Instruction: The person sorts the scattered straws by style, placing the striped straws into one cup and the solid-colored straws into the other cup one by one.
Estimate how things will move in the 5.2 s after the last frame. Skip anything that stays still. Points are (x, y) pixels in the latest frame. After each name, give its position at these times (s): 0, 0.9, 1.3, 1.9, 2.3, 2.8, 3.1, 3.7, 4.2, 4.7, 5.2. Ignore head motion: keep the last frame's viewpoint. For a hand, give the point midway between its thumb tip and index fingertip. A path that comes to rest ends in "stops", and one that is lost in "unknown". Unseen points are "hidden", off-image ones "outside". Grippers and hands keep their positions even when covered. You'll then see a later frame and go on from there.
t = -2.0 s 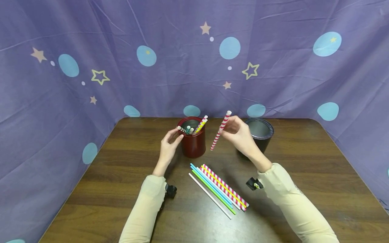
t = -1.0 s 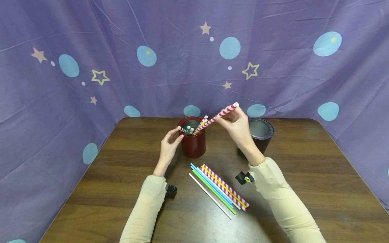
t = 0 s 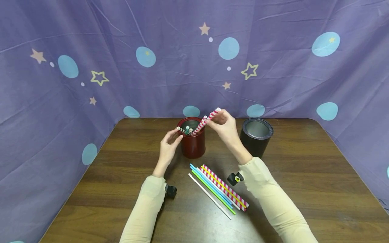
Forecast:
red and white striped straw: (202, 125) (195, 130) hidden hidden hidden hidden hidden hidden hidden hidden hidden
right hand: (204, 118) (196, 122) (196, 126) (202, 136) (205, 146) (207, 156) (207, 162) (209, 172) stops

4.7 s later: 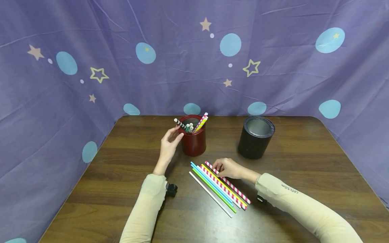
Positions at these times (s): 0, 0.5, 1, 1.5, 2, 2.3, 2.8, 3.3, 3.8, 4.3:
pink and white striped straw: (227, 182) (227, 182) (228, 178) (226, 168) (226, 160) (225, 156) (222, 146) (220, 136) (217, 125) (215, 114)
right hand: (210, 173) (209, 171) (210, 168) (210, 158) (213, 147) (214, 142) (215, 134) (215, 125) (216, 116) (214, 107)

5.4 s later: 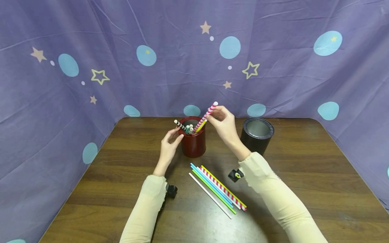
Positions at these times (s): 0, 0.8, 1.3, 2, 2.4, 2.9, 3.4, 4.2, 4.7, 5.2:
pink and white striped straw: (203, 120) (196, 128) stops
right hand: (203, 113) (197, 122) (194, 125) (193, 125) (195, 127) (200, 141) (201, 158) (206, 174) (208, 177) (208, 177)

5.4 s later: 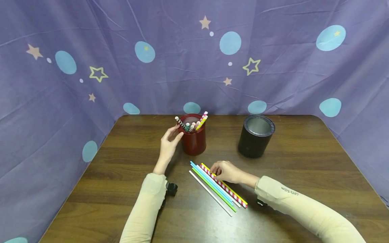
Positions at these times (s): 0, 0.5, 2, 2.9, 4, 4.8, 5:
red and white striped straw: (223, 186) (223, 185) (225, 182) (225, 177) (224, 156) (225, 135) (224, 129)
solid yellow straw: (224, 184) (225, 183) (228, 180) stops
right hand: (209, 176) (209, 177) (209, 175) (209, 169) (214, 147) (218, 125) (219, 120)

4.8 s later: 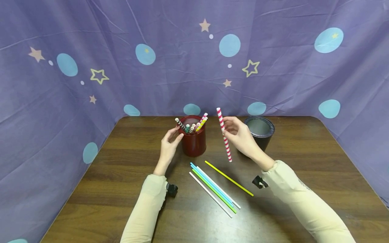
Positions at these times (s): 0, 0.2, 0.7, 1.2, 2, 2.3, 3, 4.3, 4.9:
red and white striped straw: (224, 136) (224, 130) (221, 119) (216, 115) (204, 120) (201, 124) (197, 128) stops
right hand: (218, 126) (219, 121) (219, 113) (217, 109) (207, 114) (204, 116) (197, 122) (212, 127) (232, 128)

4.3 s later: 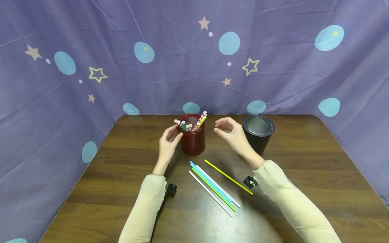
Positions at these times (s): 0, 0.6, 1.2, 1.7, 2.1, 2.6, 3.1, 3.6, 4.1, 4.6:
left hand: (174, 129) (170, 135) (181, 146) (195, 157) (203, 161) (212, 166) (218, 169) (223, 172) (223, 175) (223, 176)
right hand: (211, 126) (232, 127) (254, 127) (264, 129) (266, 130) stops

